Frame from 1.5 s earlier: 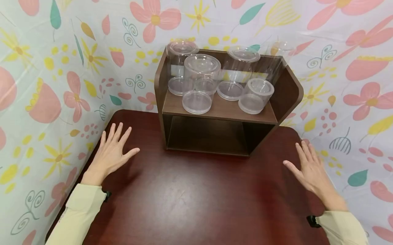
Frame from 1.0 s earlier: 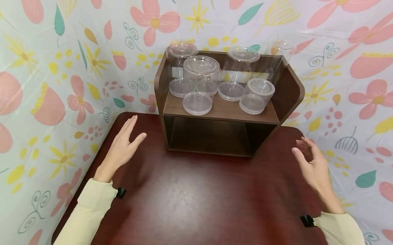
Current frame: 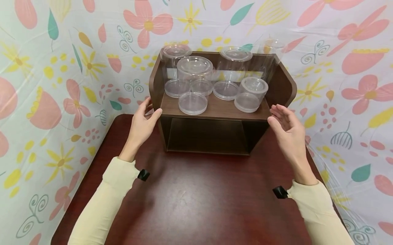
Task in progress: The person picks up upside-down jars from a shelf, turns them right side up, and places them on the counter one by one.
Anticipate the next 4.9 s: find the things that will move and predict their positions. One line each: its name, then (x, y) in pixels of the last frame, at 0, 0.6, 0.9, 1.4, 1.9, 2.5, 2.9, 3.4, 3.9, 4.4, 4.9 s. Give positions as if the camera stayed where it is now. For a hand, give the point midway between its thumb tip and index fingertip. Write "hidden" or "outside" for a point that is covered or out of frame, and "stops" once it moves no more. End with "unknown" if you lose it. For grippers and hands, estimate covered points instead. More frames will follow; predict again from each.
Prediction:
small frosted plastic jar: (251, 95) (251, 95) (251, 95) (251, 95) (250, 95) (249, 95) (250, 95) (253, 97) (258, 100) (267, 108) (269, 124)
right hand: (279, 112) (274, 97) (271, 90) (264, 85) (260, 82) (259, 83) (260, 84) (266, 84) (276, 87) (288, 97) (293, 114)

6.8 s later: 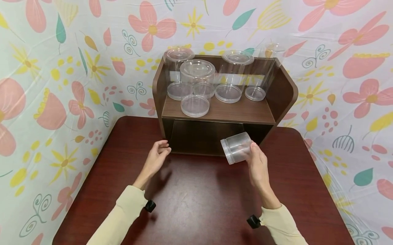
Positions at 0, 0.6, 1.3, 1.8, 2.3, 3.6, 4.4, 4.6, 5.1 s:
small frosted plastic jar: (237, 148) (229, 151) (222, 152) (218, 153) (215, 153) (200, 145) (200, 145) (202, 146) (205, 150)
left hand: (175, 145) (196, 150) (208, 153) (215, 155) (213, 152) (199, 140) (203, 138) (206, 140) (210, 144)
right hand: (254, 141) (245, 145) (239, 147) (234, 148) (235, 147) (285, 117) (281, 116) stops

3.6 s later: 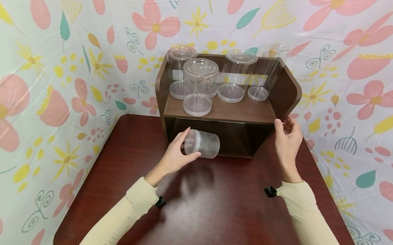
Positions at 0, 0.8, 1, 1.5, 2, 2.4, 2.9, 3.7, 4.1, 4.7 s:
small frosted plastic jar: (202, 144) (202, 144) (204, 145) (208, 149) (210, 154) (212, 158) (216, 161) stops
left hand: (202, 140) (206, 138) (209, 139) (212, 144) (215, 149) (218, 154) (222, 157) (225, 159) (227, 160) (224, 150)

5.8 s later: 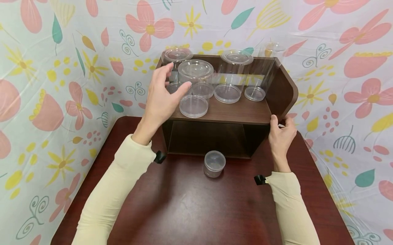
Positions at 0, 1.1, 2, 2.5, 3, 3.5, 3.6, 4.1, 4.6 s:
large clear plastic jar: (195, 88) (196, 89) (198, 96) (192, 109) (184, 129) (189, 140) (190, 142) (195, 143) (201, 143)
left hand: (188, 74) (205, 70) (204, 76) (186, 89) (173, 112) (177, 125) (178, 126) (182, 128) (188, 129)
right hand: (281, 117) (281, 117) (282, 117) (280, 117) (279, 116) (279, 117) (279, 117) (280, 121) (277, 133)

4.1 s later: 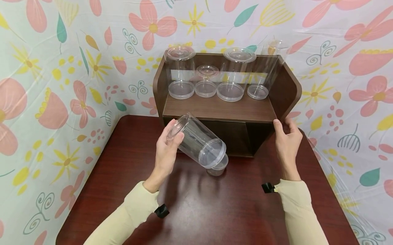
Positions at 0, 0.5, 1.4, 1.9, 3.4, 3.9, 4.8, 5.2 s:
large clear plastic jar: (198, 142) (204, 142) (212, 143) (216, 145) (245, 144) (265, 139) (281, 135) (270, 141)
left hand: (185, 126) (190, 128) (199, 130) (201, 133) (175, 129) (161, 116) (169, 105) (170, 104)
right hand: (283, 120) (280, 132) (239, 153) (236, 154) (272, 143) (294, 135) (304, 128) (287, 134)

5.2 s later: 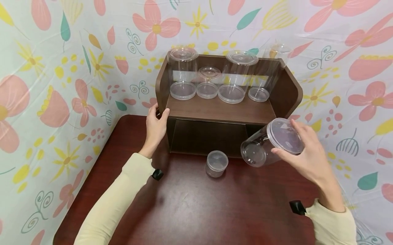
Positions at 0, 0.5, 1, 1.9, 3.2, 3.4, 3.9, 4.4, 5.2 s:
large clear plastic jar: (271, 143) (260, 150) (250, 157) (242, 161) stops
right hand: (288, 136) (273, 143) (262, 151) (251, 156) (251, 151) (257, 142) (271, 110) (268, 80) (255, 61)

